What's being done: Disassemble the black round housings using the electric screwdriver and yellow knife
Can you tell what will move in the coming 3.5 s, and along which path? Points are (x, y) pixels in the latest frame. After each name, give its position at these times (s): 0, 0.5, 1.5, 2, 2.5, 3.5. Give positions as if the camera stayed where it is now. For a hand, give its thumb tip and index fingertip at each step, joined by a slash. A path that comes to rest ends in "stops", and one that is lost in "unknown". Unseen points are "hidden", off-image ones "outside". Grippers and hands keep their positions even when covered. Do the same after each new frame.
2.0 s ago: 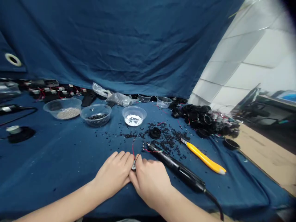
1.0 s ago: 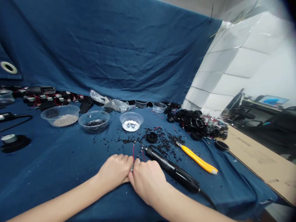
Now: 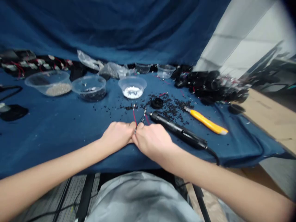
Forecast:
small silver motor with red and black wires: (136, 131) (136, 134) (132, 127) (132, 127) (135, 126) (119, 103)
left hand: (134, 133)/(130, 132) (136, 139)/(131, 132) (132, 132)/(130, 128) (134, 132)/(130, 128) (136, 132)/(132, 129) (118, 87)/(124, 108)
right hand: (134, 136)/(141, 135) (133, 137)/(140, 134) (133, 140)/(135, 135) (131, 139)/(135, 132) (129, 135)/(136, 131) (193, 116)/(188, 123)

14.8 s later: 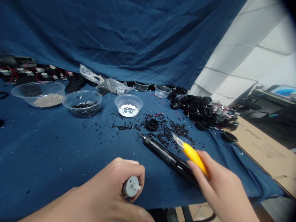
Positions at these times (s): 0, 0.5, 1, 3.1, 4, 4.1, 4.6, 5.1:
small silver motor with red and black wires: (131, 187) (141, 158) (140, 169) outside (139, 174) (137, 173) (136, 175) (137, 175)
black round housing: (152, 125) (152, 125) (152, 125) (144, 139) (128, 174) stops
left hand: outside/(127, 198) (141, 144)/(159, 161) (147, 151)/(151, 187) (149, 143)/(148, 132) (134, 203)/(137, 174) (134, 202)/(137, 174) (136, 201)/(136, 175) (133, 201)/(139, 176)
right hand: (189, 164)/(191, 160) (178, 156)/(170, 143) (147, 168)/(140, 162) outside/(253, 166) (136, 180)/(137, 177) (134, 180)/(135, 179) (133, 183)/(134, 176) (134, 184)/(139, 180)

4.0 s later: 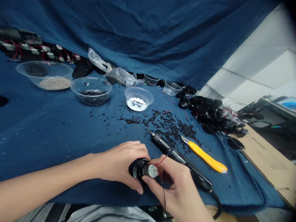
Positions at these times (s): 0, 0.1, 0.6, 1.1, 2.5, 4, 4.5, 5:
small silver motor with red and black wires: (150, 171) (149, 169) (146, 171) (146, 171) (147, 170) hidden hidden outside

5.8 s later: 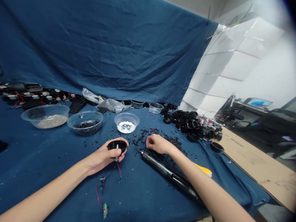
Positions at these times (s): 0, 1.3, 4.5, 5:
small silver motor with red and black wires: (117, 155) (118, 158) (125, 163) (125, 165)
black round housing: (117, 147) (119, 149) (126, 163) (126, 165)
left hand: (123, 151)/(128, 146) (126, 155)/(131, 149) (126, 166)/(131, 160) (127, 169)/(131, 163)
right hand: (144, 147)/(145, 145) (131, 146)/(133, 146) unknown

